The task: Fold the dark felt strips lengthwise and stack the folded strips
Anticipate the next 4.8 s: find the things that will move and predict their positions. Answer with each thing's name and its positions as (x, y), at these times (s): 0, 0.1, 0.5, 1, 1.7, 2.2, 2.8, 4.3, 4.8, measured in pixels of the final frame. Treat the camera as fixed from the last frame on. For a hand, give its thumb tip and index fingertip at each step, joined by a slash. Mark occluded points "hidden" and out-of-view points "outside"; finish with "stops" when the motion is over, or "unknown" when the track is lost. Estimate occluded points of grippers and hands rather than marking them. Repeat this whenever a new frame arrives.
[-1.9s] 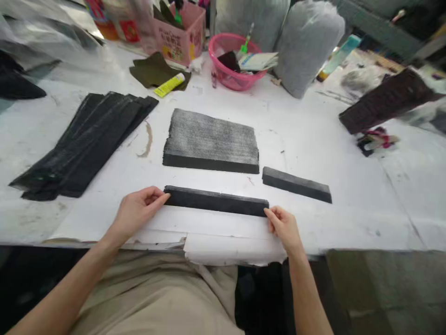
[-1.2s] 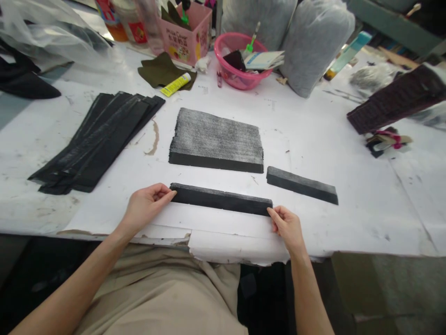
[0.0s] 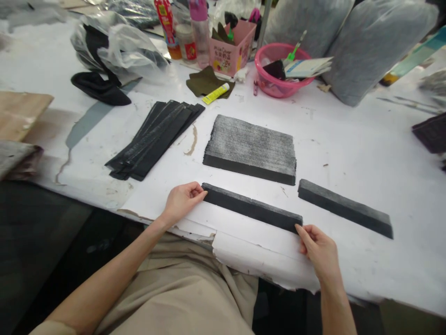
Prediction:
right hand: (297, 225)/(299, 236) (296, 225)/(298, 236) (296, 224)/(298, 236) (296, 224)/(299, 237) (297, 224)/(299, 237) (295, 224)/(298, 236) (296, 223)/(298, 236) (298, 225)/(303, 233) (223, 204)/(223, 200)

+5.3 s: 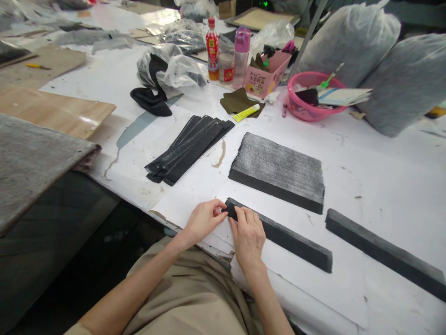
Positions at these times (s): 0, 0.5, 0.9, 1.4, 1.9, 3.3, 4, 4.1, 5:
left hand: (227, 213)/(226, 210) (227, 216)/(223, 212) (229, 220)/(224, 213) (229, 221)/(226, 215) (228, 220)/(226, 215) (217, 220)/(222, 218) (218, 220)/(223, 219) (218, 221)/(225, 218) (219, 222)/(227, 215)
right hand: (235, 217)/(236, 208) (233, 217)/(235, 210) (233, 217)/(235, 210) (233, 216)/(235, 209) (232, 216)/(235, 210) (233, 217)/(231, 216) stops

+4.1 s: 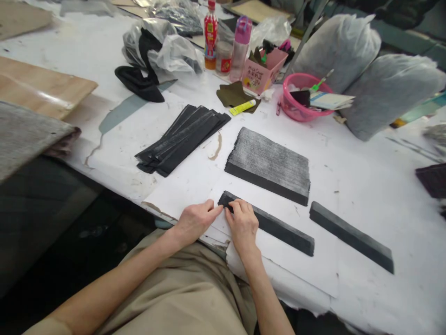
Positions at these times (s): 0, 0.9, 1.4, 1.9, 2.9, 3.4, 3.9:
left hand: (214, 212)/(220, 209) (214, 214)/(222, 207) (215, 211)/(224, 204) (215, 209)/(224, 204) (232, 202)/(225, 206) (228, 202)/(222, 205) (226, 203)/(222, 203)
right hand: (230, 208)/(229, 206) (230, 209)/(229, 205) (236, 208)/(232, 209) (263, 214)/(262, 215) (239, 215)/(235, 215) (241, 215)/(234, 211) (241, 216)/(233, 211)

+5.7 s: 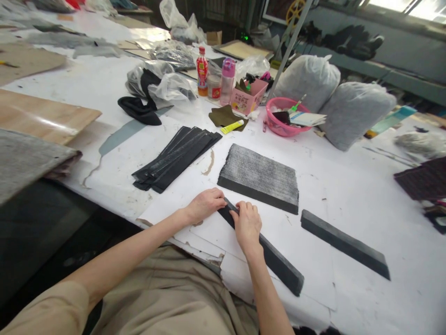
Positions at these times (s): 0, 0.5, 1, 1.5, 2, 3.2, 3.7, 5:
long dark felt strip: (259, 243) (259, 242) (258, 242) (258, 242) (258, 241) (250, 233) (252, 234) (246, 227)
left hand: (225, 205)/(223, 206) (225, 204)/(229, 200) (225, 204)/(227, 204) (226, 204)/(227, 205) (223, 210)/(225, 208) (219, 199)/(217, 195) (219, 203)/(223, 195) (224, 203)/(231, 200)
right hand: (233, 212)/(236, 207) (233, 211)/(236, 208) (234, 209)/(235, 209) (233, 210)/(230, 206) (231, 212)/(229, 207) (225, 200)/(223, 196) (225, 200)/(225, 198) (233, 205)/(232, 207)

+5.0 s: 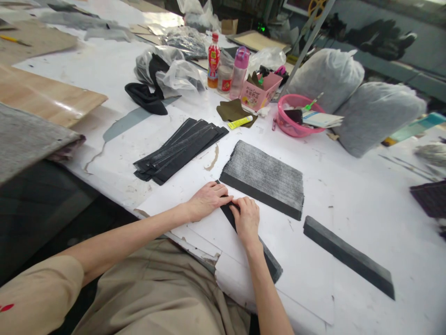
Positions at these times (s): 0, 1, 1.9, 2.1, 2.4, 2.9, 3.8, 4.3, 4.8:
long dark felt strip: (245, 228) (237, 219) (235, 219) (234, 220) (233, 215) (232, 216) (229, 212) stops
left hand: (226, 201)/(233, 198) (228, 205)/(236, 203) (235, 221)/(243, 218) (236, 223)/(246, 222) (235, 217)/(243, 216) (237, 222)/(246, 219) (240, 225)/(246, 224) (241, 224)/(247, 220) (245, 231)/(251, 229)
right hand: (234, 204)/(233, 206) (239, 212)/(238, 213) (246, 225)/(245, 226) (249, 231)/(247, 232) (247, 223)/(245, 225) (250, 229)/(248, 231) (251, 228)/(248, 230) (250, 227)/(249, 229) (254, 234)/(253, 235)

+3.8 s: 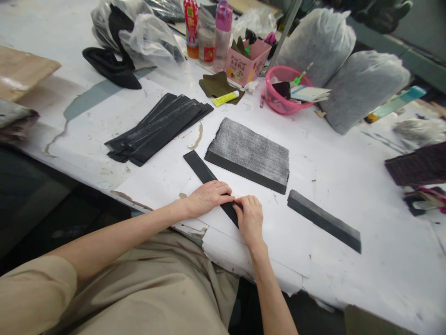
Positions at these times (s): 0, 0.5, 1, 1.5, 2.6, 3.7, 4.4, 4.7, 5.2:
left hand: (227, 201)/(233, 199) (227, 199)/(234, 196) (231, 205)/(238, 203) (235, 211)/(241, 208) (240, 218)/(245, 215) (241, 222)/(247, 220) (241, 222)/(250, 221) stops
right hand: (237, 203)/(235, 205) (237, 202)/(236, 204) (241, 208)/(239, 209) (245, 213)/(243, 214) (250, 221)/(249, 222) (252, 227)/(251, 226) (253, 227)/(253, 228) stops

